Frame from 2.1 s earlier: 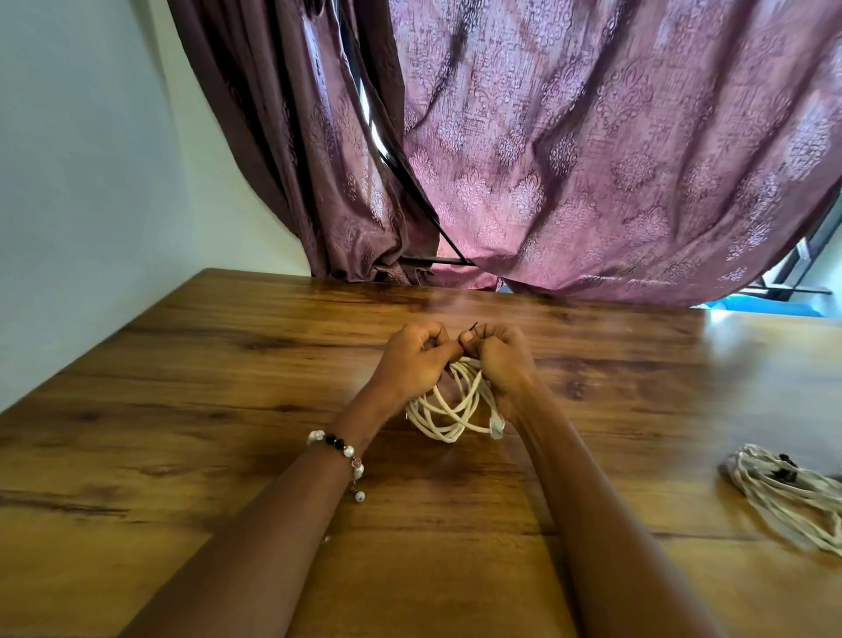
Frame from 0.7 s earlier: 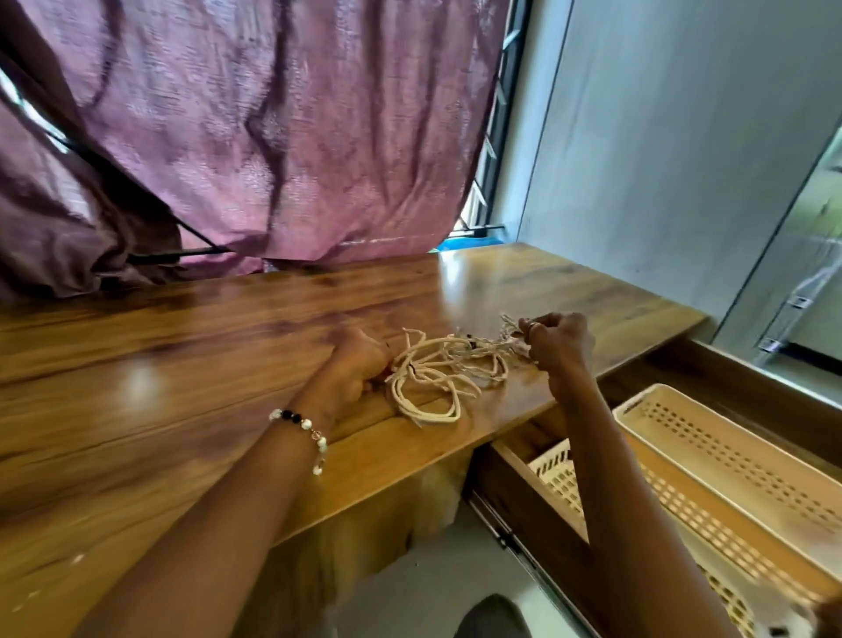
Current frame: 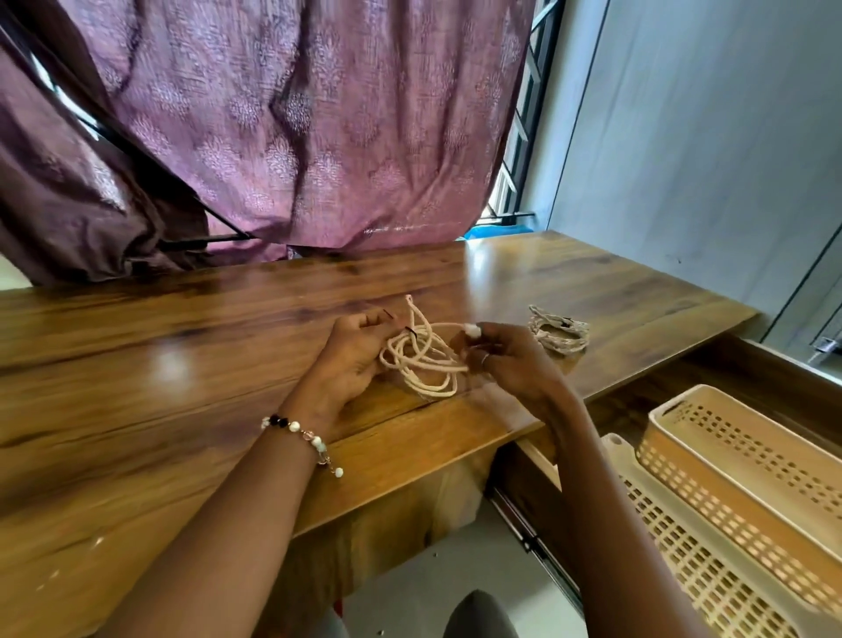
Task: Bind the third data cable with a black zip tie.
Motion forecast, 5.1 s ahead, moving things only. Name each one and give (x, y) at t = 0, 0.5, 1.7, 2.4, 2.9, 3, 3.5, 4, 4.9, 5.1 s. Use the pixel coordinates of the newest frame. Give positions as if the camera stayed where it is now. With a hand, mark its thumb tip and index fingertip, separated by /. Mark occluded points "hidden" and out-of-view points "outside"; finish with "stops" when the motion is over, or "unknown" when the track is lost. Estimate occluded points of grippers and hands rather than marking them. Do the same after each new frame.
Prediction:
coiled cream data cable: (425, 355) (430, 354) (414, 335) (427, 359) (426, 360) (430, 359) (414, 371) (413, 350) (411, 354) (411, 334)
left hand: (407, 326)/(404, 327) (413, 309)/(413, 314) (409, 300)/(403, 278) (430, 332)/(419, 298) (430, 320)/(422, 320) (432, 316)/(425, 320) (420, 309)/(421, 321) (396, 307)/(400, 316) (404, 324)/(403, 338) (376, 301)/(398, 320)
right hand: (466, 358)/(454, 347) (477, 357)/(457, 336) (447, 297)/(423, 303) (426, 302)/(424, 305) (437, 311)/(436, 288) (439, 311)/(438, 290) (445, 303)/(461, 280) (449, 285)/(458, 271) (409, 372)/(403, 286) (399, 376)/(417, 300)

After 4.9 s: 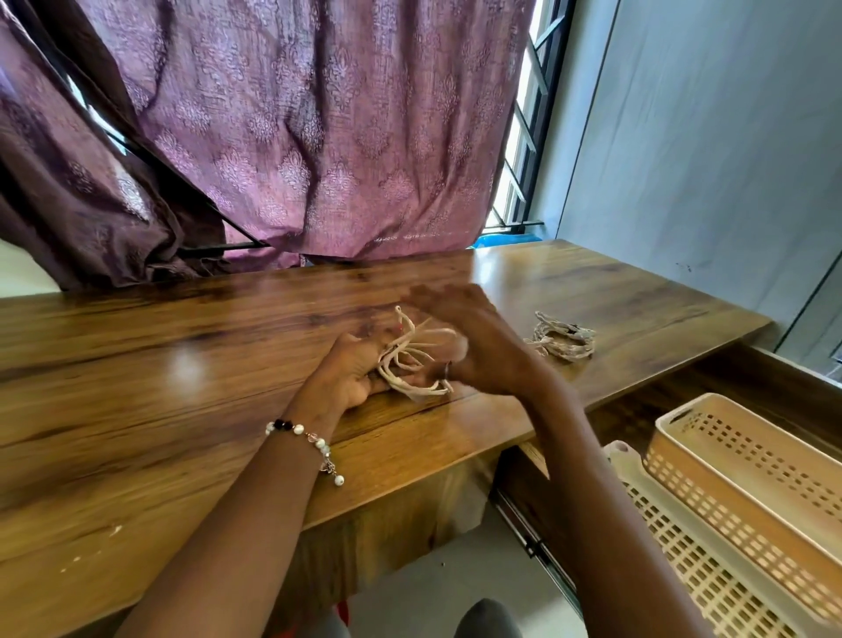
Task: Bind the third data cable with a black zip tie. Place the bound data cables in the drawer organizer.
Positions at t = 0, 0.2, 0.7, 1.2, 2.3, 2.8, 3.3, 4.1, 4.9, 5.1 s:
coiled cream data cable: (416, 358) (416, 338) (417, 336) (419, 368) (424, 355) (592, 301) (800, 448) (757, 460) (726, 437) (726, 437)
white cable bundle with black tie: (517, 354) (517, 354) (517, 354) (517, 354) (508, 354) (701, 361) outside outside stops
left hand: (409, 329)/(409, 343) (383, 306)/(403, 325) (397, 299)/(414, 320) (415, 316)/(427, 339) (416, 345)/(410, 346) (552, 301)/(552, 309) (768, 446)/(727, 437) (729, 423)/(723, 419) (543, 294)/(536, 323) (550, 301)/(544, 312)
right hand: (412, 375)/(408, 292) (403, 379)/(422, 305) (448, 321)/(436, 322) (439, 345)/(436, 334) (486, 392)/(503, 372) (697, 381)/(695, 350) outside (831, 470)/(840, 440) (585, 315)/(590, 344) (585, 329)/(596, 330)

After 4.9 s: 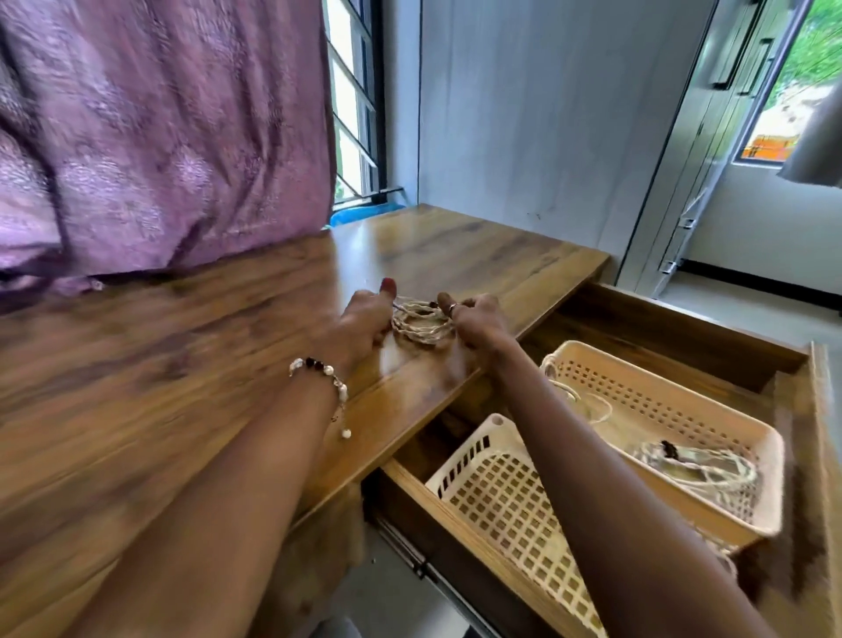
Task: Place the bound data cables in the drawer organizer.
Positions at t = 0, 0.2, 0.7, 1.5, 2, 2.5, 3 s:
off-white cable coil with black tie: (421, 321) (425, 323) (587, 469) outside outside hidden hidden
wooden desk drawer: (618, 474) (618, 474) (618, 474) (618, 474) (591, 485) (509, 413) (479, 397)
left hand: (390, 277)/(390, 310) (399, 284)/(397, 295) (534, 439)/(531, 440) (589, 464)/(584, 448) (571, 436)/(574, 422) (453, 391)/(410, 354) (445, 418)/(418, 355)
right hand: (437, 292)/(449, 321) (438, 309)/(451, 306) (610, 424)/(597, 418) (765, 477)/(783, 458) (749, 487)/(753, 492) (556, 358)/(551, 381) (466, 333)/(476, 353)

